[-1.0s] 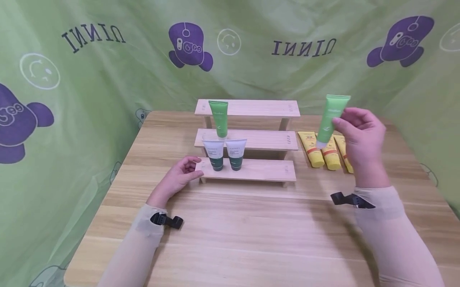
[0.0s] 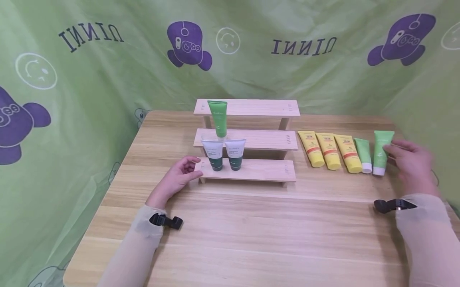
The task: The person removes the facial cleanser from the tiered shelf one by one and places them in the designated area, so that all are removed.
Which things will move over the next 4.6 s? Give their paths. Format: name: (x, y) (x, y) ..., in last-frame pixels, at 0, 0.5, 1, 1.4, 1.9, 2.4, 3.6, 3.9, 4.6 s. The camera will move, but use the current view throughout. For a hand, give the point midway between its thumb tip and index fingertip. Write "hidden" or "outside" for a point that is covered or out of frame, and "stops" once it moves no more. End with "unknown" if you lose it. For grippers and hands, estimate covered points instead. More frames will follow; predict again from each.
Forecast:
green cleanser tube with white cap: (219, 120) (219, 120) (219, 120) (219, 120) (219, 120) (219, 120) (219, 120) (220, 119) (234, 118)
right hand: (388, 142) (383, 143) (385, 147) (385, 144) (349, 136) (294, 126) (224, 107) (225, 107) (240, 104)

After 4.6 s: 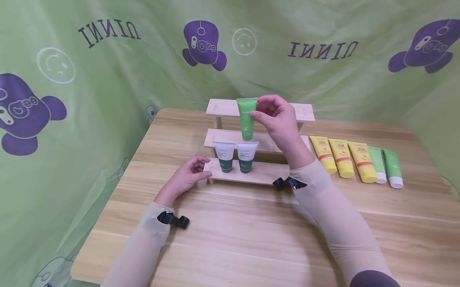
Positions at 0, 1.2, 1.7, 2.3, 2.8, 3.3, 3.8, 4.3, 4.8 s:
green cleanser tube with white cap: (247, 120) (320, 132) (339, 153) (341, 176) (341, 193) (344, 199) (347, 203) stops
right hand: (254, 106) (332, 118) (348, 141) (345, 163) (343, 176) (343, 184) (352, 184) (314, 176) (266, 156)

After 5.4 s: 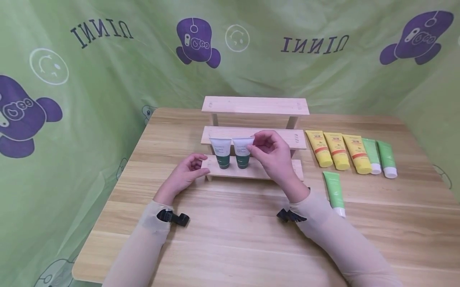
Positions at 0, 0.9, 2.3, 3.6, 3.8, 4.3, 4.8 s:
white and dark green cleanser tube: (243, 152) (246, 153) (335, 166) (357, 191) (357, 192) (357, 196) (356, 196)
right hand: (252, 142) (255, 140) (354, 153) (361, 173) (360, 175) (359, 179) (361, 174)

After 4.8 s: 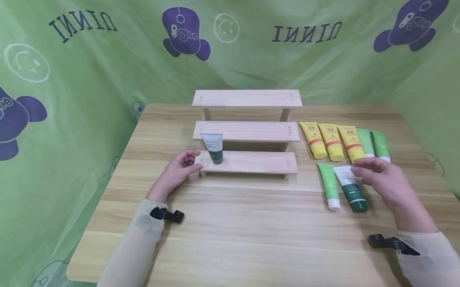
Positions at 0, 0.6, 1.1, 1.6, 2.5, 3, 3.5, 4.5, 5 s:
white and dark green cleanser tube: (214, 147) (214, 147) (214, 147) (214, 147) (214, 147) (215, 149) (236, 149) (369, 161) (384, 177)
right hand: (354, 166) (307, 154) (254, 157) (224, 141) (218, 141) (219, 141) (245, 138) (388, 151) (395, 163)

